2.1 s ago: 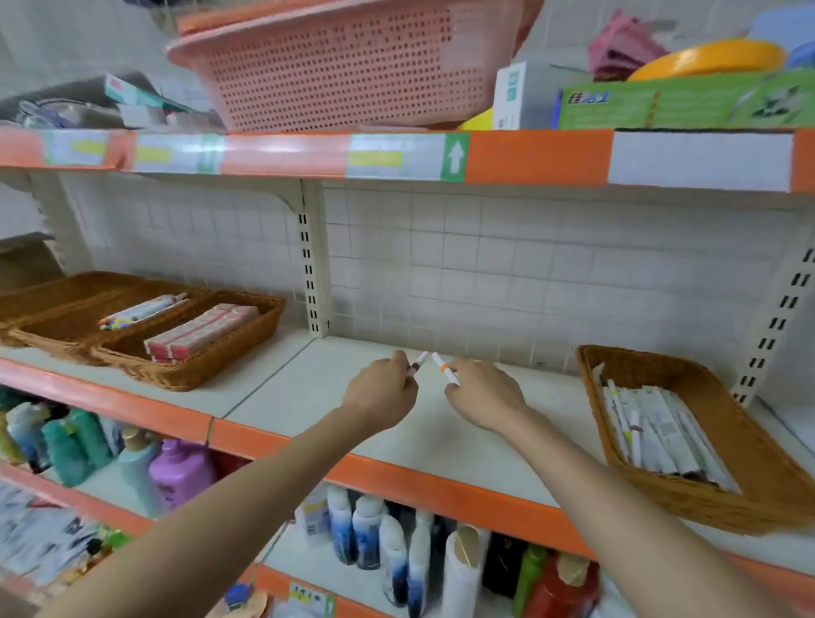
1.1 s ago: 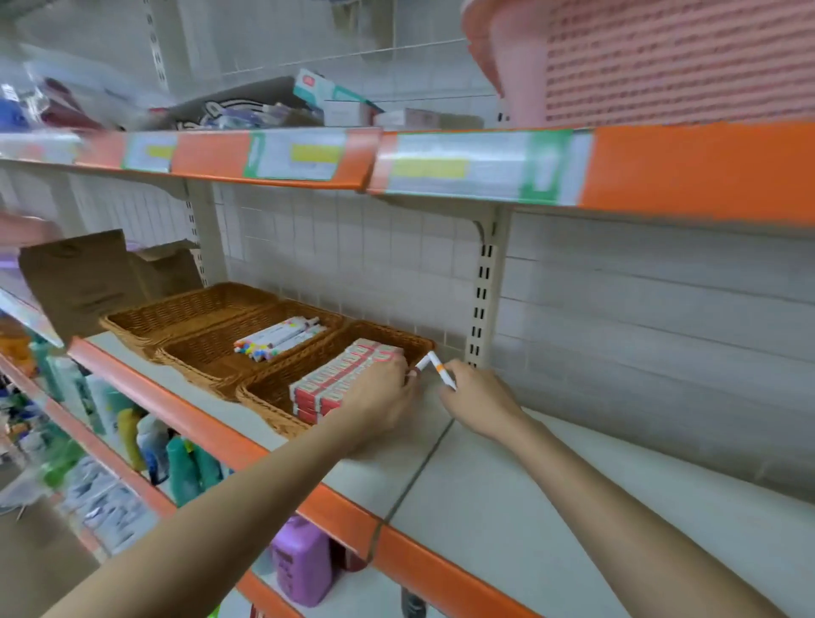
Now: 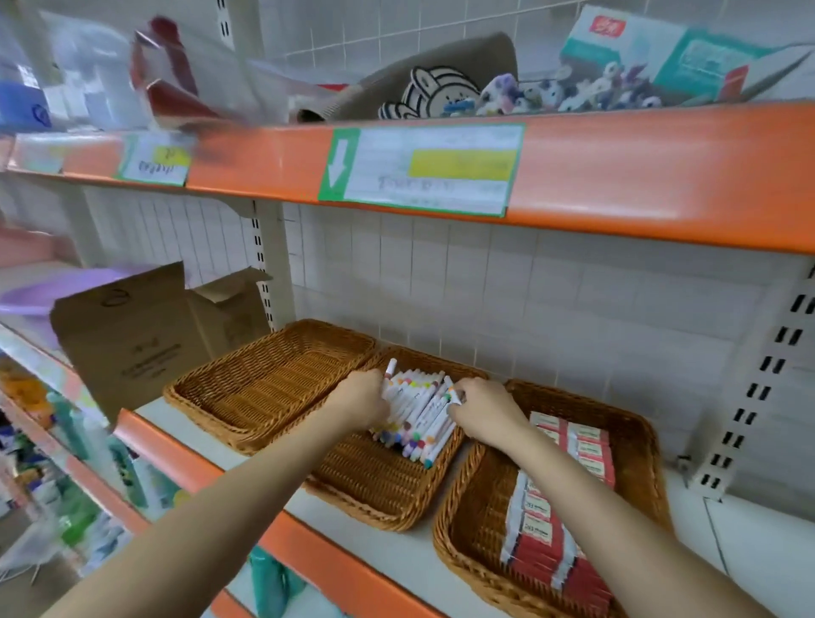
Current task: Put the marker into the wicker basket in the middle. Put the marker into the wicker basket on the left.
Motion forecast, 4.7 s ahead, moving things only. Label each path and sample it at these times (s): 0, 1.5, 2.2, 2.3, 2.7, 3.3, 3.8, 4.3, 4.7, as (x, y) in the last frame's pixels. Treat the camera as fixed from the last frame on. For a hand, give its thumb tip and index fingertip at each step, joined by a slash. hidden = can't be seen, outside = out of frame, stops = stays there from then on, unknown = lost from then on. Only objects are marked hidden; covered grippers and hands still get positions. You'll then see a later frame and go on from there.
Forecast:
left hand: (376, 399)/(377, 399) (484, 504)/(490, 450) outside outside outside unknown
right hand: (452, 406)/(458, 410) (447, 541)/(495, 473) outside outside outside unknown

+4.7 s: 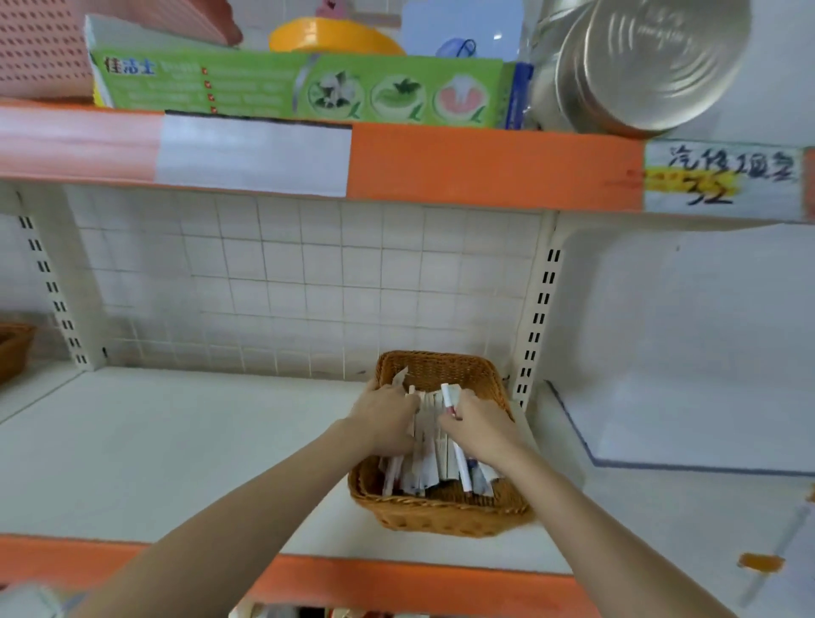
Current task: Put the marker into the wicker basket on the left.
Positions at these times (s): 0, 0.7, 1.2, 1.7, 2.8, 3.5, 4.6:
white marker with lime band: (411, 405) (415, 398) (363, 396) (111, 433) outside outside outside
white marker with dark red band: (455, 433) (446, 408) (390, 395) (154, 441) outside outside outside
left hand: (412, 433)/(410, 408) (421, 428)/(415, 421) (351, 399)/(349, 394) (89, 438)/(92, 449) outside outside outside
right hand: (443, 411)/(454, 418) (443, 417)/(449, 413) (386, 404)/(388, 394) (145, 459)/(164, 437) outside outside outside

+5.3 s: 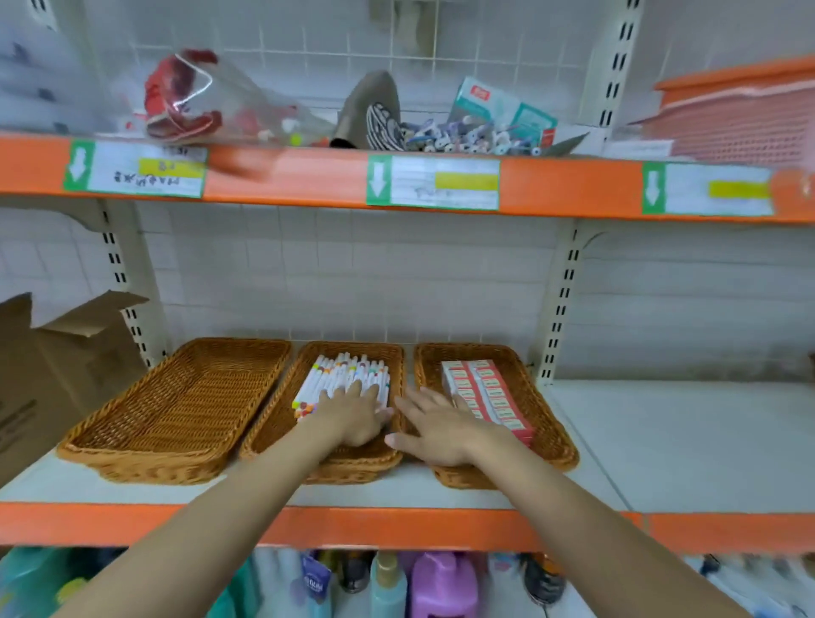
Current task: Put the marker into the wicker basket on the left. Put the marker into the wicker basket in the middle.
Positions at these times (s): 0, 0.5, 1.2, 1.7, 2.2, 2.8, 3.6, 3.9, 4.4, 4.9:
left hand: (391, 407)/(374, 382) (578, 471)/(543, 420) (804, 464)/(757, 418) outside outside outside outside outside outside outside
right hand: (389, 434)/(397, 393) (571, 496)/(571, 431) (813, 484)/(808, 439) outside outside outside outside outside outside outside

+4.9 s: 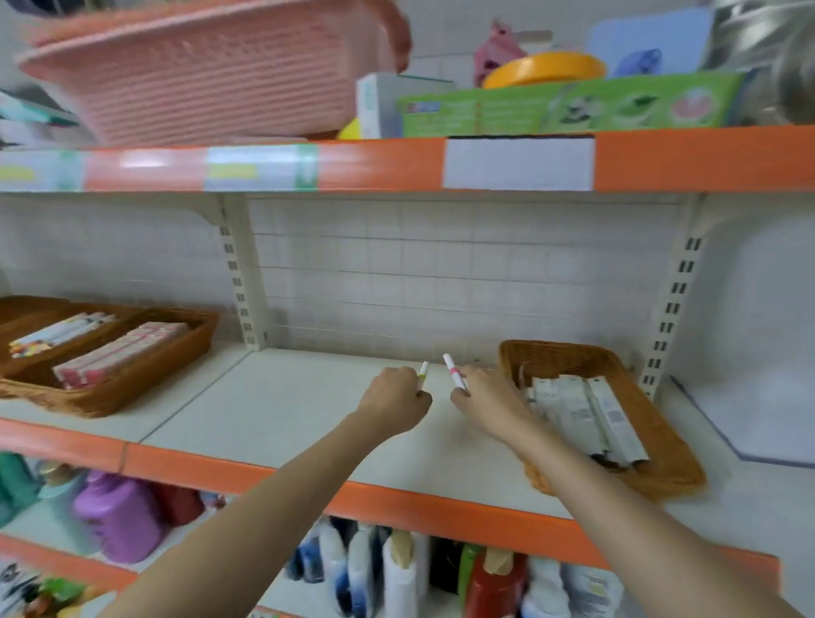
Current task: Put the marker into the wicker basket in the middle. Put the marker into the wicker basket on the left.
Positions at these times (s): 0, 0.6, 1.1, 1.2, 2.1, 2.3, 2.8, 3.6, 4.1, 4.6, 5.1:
white marker with yellow band: (422, 377) (261, 368) (212, 340) (185, 334) (73, 322) (64, 321) (29, 319) hidden hidden hidden hidden
white marker with pink band: (456, 375) (287, 368) (231, 340) (211, 339) (95, 325) (86, 325) (60, 321) hidden hidden hidden hidden
left hand: (416, 390)/(411, 394) (256, 377)/(255, 374) (201, 350)/(203, 355) (180, 343)/(175, 350) (66, 325)/(69, 327) (55, 327)/(57, 328) (19, 327)/(25, 324) (60, 344)/(85, 327) (72, 416)/(107, 373) (183, 462)/(226, 407) (349, 442)/(378, 397)
right hand: (459, 388)/(458, 385) (289, 375)/(298, 379) (232, 347)/(238, 346) (210, 346)/(216, 340) (85, 333)/(99, 330) (76, 329)/(91, 329) (49, 329)/(63, 329) (15, 359)/(65, 332) (22, 447)/(96, 400) (150, 501)/(226, 447) (342, 461)/(398, 422)

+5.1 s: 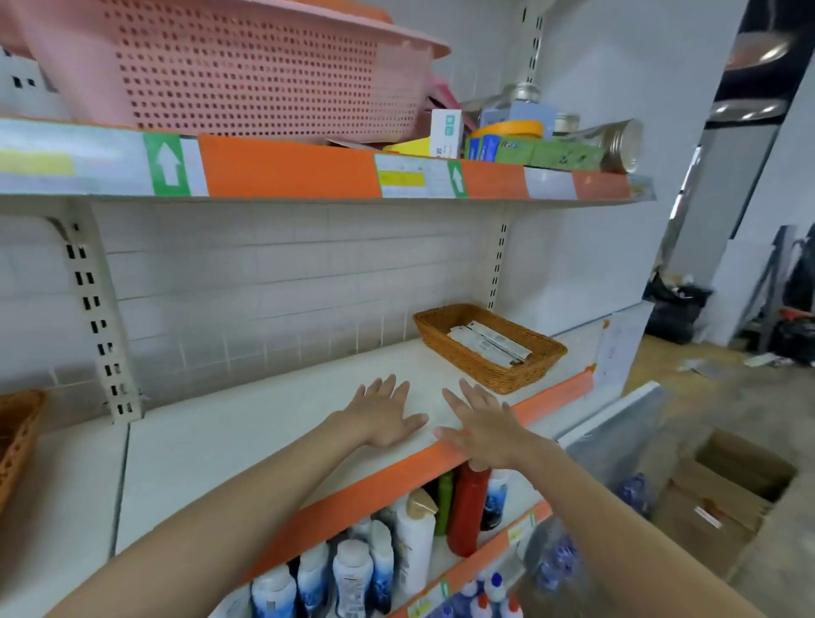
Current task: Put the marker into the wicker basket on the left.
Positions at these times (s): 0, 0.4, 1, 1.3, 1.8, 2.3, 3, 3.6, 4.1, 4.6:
marker in flat white packet: hidden hidden hidden hidden hidden (502, 343) (509, 319) (464, 334) (276, 423) (102, 421)
marker in flat white packet: hidden hidden hidden hidden hidden (493, 339) (496, 326) (466, 336) (318, 422) (147, 420)
left hand: (426, 412)/(406, 376) (490, 373)/(466, 348) (484, 348)/(456, 335) (476, 350)/(452, 340) (481, 345)/(457, 336) (481, 347)/(464, 343) (476, 327)/(473, 328) (432, 344)/(418, 345) (247, 447)/(229, 442) (94, 439)/(73, 425)
right hand: (433, 427)/(443, 383) (495, 377)/(494, 350) (505, 346)/(497, 325) (499, 346)/(487, 327) (491, 348)/(480, 333) (494, 354)/(482, 343) (493, 335)/(482, 328) (457, 344)/(448, 339) (315, 437)/(298, 416) (150, 436)/(132, 426)

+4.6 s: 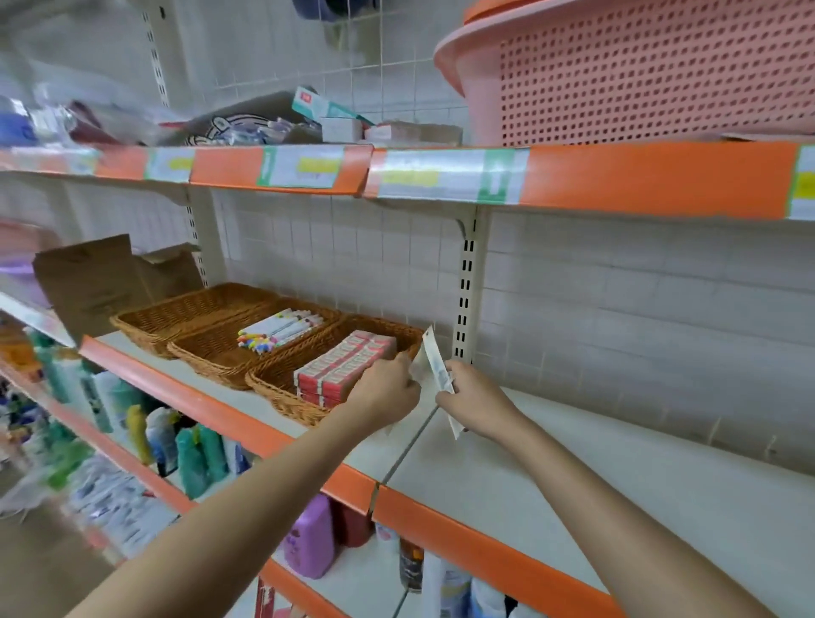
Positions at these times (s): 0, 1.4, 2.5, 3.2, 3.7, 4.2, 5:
marker in flat white packet: (416, 366) (222, 297) (198, 323) (195, 317) (195, 316) (195, 316) hidden
marker in flat white packet: (442, 381) (243, 306) (211, 317) (208, 319) (209, 317) (209, 317) hidden
left hand: (415, 376)/(413, 361) (220, 293)/(218, 303) (207, 316)/(201, 317) (197, 311)/(199, 315) (207, 319)/(223, 311) (217, 402)/(250, 365) (467, 497)/(500, 451)
right hand: (440, 394)/(436, 380) (235, 303)/(242, 308) (203, 324)/(202, 325) (204, 318)/(214, 318) (168, 337)/(207, 320) (175, 423)/(237, 384) (423, 519)/(498, 483)

